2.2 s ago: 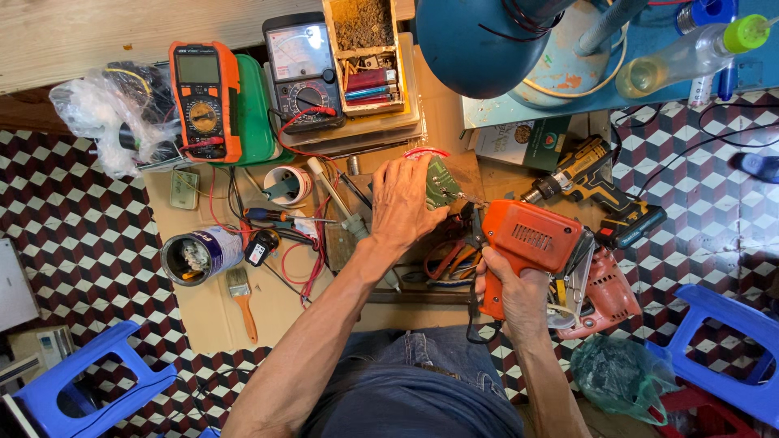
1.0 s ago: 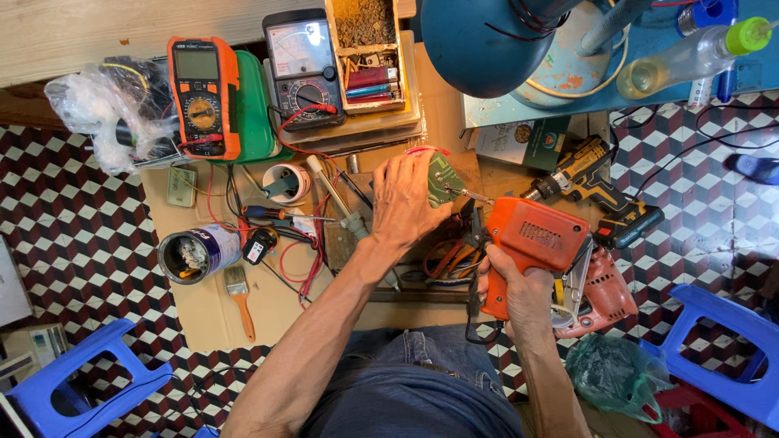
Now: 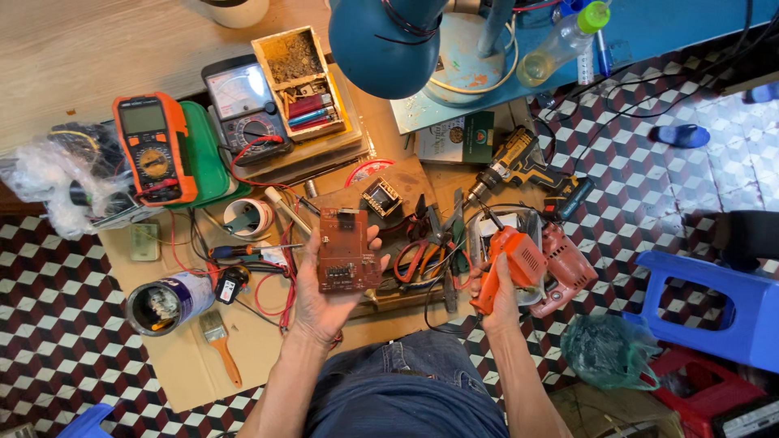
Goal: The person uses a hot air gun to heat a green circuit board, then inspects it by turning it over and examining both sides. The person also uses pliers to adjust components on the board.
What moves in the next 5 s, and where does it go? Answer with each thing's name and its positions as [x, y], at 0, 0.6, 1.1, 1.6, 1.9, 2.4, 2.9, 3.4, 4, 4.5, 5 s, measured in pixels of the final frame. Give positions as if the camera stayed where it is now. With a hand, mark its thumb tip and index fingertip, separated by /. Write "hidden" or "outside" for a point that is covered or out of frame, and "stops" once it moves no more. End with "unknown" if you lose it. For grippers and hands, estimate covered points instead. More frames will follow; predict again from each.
green and brown circuit board: [347, 252] [352, 257] [349, 265] [400, 220] [428, 157] [429, 143] [414, 149] [412, 155] [415, 158] [419, 155] [424, 151]
orange soldering heat gun: [511, 263] [508, 266] [497, 268] [484, 258] stops
left hand: [311, 232]/[354, 219] [315, 241]/[361, 226] [314, 246]/[359, 233] [362, 203]/[403, 203] [389, 145]/[408, 144] [407, 138]/[416, 134] [414, 140]/[408, 137] [391, 128]/[399, 145] [377, 137]/[389, 121] [378, 141]/[388, 126] [382, 143]/[392, 127]
right hand: [505, 258]/[486, 266] [505, 253]/[486, 274] [521, 265]/[515, 287] [429, 230]/[420, 229] [459, 169]/[446, 166] [458, 148]/[449, 144] [444, 158]/[434, 153] [447, 160]/[431, 158] [453, 156]/[439, 160] [468, 138]/[445, 132] [478, 125]/[452, 132]

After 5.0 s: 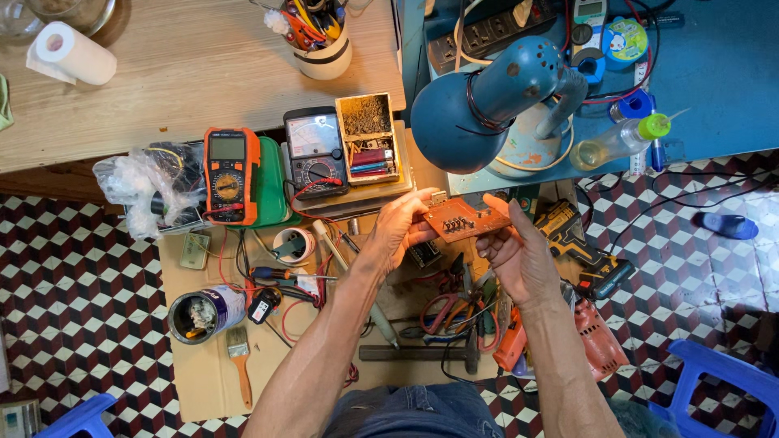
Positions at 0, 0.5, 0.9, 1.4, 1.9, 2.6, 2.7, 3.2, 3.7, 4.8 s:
green and brown circuit board: [463, 219] [465, 215] [462, 224] [463, 224] [455, 221] [464, 223] [465, 223] [461, 229] [475, 221] [446, 192]
left hand: [423, 206]/[433, 191] [431, 205]/[438, 194] [438, 209]/[440, 203] [443, 214]/[445, 204] [436, 199]/[438, 209] [439, 213]/[444, 198] [437, 216]/[444, 198] [437, 207]/[437, 196] [436, 199]/[433, 189] [435, 212]/[433, 192]
right hand: [518, 206]/[491, 207] [513, 208]/[487, 199] [501, 204]/[487, 194] [497, 195]/[484, 185] [483, 189]/[471, 180] [498, 191]/[485, 184] [498, 192]/[485, 185] [489, 223]/[484, 198] [493, 229]/[490, 238] [462, 209]/[458, 196]

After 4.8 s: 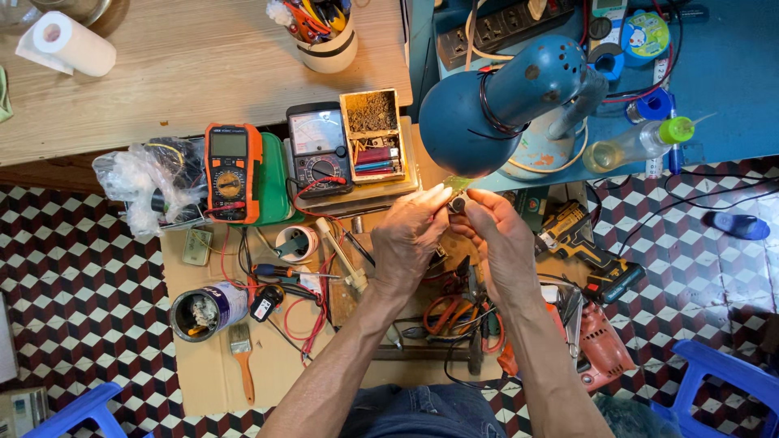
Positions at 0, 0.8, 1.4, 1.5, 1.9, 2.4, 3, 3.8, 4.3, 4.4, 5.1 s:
green and brown circuit board: [456, 189] [439, 192] [421, 179] [421, 179] [419, 179] [419, 179] [422, 179] [432, 186] [437, 183] stops
left hand: [444, 210]/[444, 189] [410, 211]/[421, 213] [423, 205]/[423, 198] [423, 205]/[422, 198] [423, 204]/[421, 198] [421, 204]/[421, 198] [424, 202]/[423, 197] [426, 206]/[429, 196] [421, 199]/[423, 184] stops

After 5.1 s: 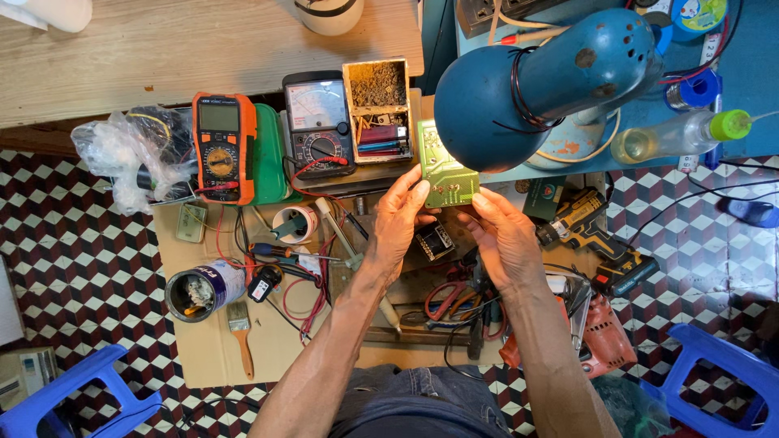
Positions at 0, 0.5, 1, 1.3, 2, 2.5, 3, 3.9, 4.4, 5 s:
green and brown circuit board: [448, 165] [449, 168] [448, 172] [448, 174] [448, 178] [448, 179] [446, 180] [445, 179] [450, 183] [449, 185]
left hand: [425, 186]/[429, 164] [432, 200]/[425, 167] [434, 203]/[428, 172] [436, 202]/[430, 175] [435, 207]/[430, 176] [433, 213]/[433, 178] [430, 206]/[431, 180] [429, 207]/[430, 179] [430, 209]/[433, 181] [430, 212]/[435, 185]
right hand: [481, 200]/[474, 189] [483, 206]/[475, 194] [480, 212]/[472, 199] [480, 212]/[472, 199] [481, 213]/[471, 201] [482, 212]/[473, 201] [479, 213]/[468, 202] stops

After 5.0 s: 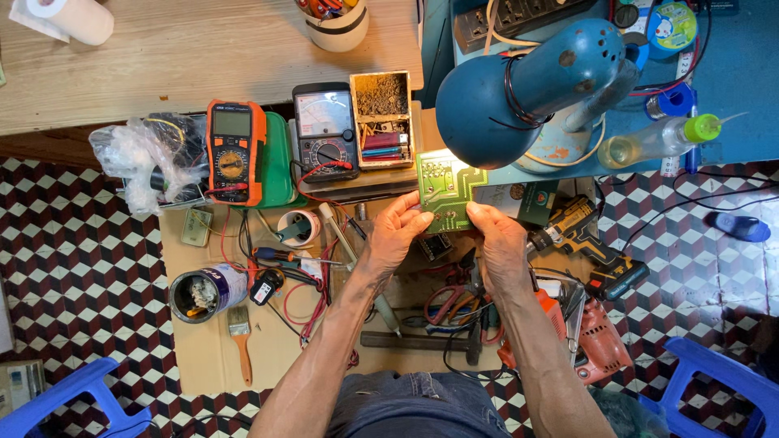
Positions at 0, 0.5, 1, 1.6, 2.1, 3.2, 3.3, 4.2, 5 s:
green and brown circuit board: [447, 190] [432, 192] [427, 175] [419, 172] [423, 170] [434, 176] [435, 176] [438, 178] [415, 186]
left hand: [429, 215]/[433, 190] [418, 214]/[418, 190] [431, 213]/[412, 177] [399, 203]/[425, 193] [398, 207]/[422, 199] [401, 209]/[431, 204] [401, 209]/[431, 205] [405, 208]/[436, 206] [424, 219]/[392, 185]
right hand: [473, 207]/[460, 205] [455, 221]/[446, 208] [446, 218]/[446, 202] [415, 233]/[422, 202] [411, 235]/[422, 199] [426, 233]/[429, 183] [425, 230]/[431, 183] [430, 230]/[434, 185] [444, 210]/[429, 196]

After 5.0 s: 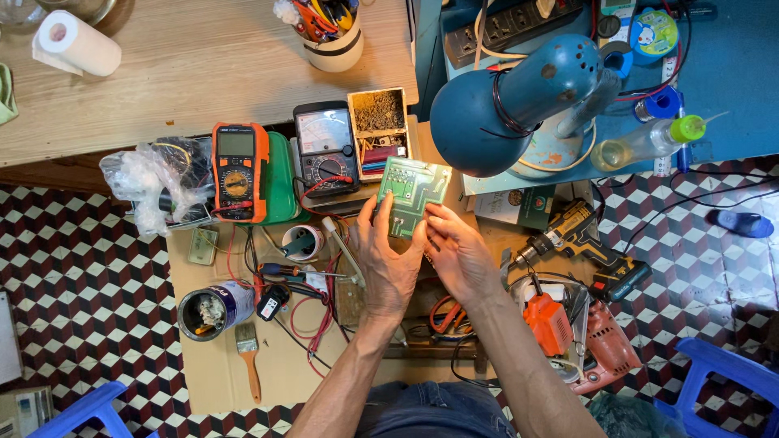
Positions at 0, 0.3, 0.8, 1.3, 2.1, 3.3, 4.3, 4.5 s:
green and brown circuit board: [411, 196] [413, 198] [414, 201] [417, 204] [418, 209] [432, 211] [424, 213] [423, 211]
left hand: [421, 227]/[388, 195] [423, 231]/[390, 196] [422, 233]/[388, 201] [422, 237]/[390, 202] [418, 244]/[386, 203] [377, 228]/[387, 219] stops
right hand: [440, 217]/[426, 204] [439, 218]/[427, 208] [444, 215]/[433, 207] [455, 208]/[445, 200] [464, 204]/[458, 196] [475, 215]/[473, 205] [475, 211]/[464, 205] [473, 213]/[463, 205]

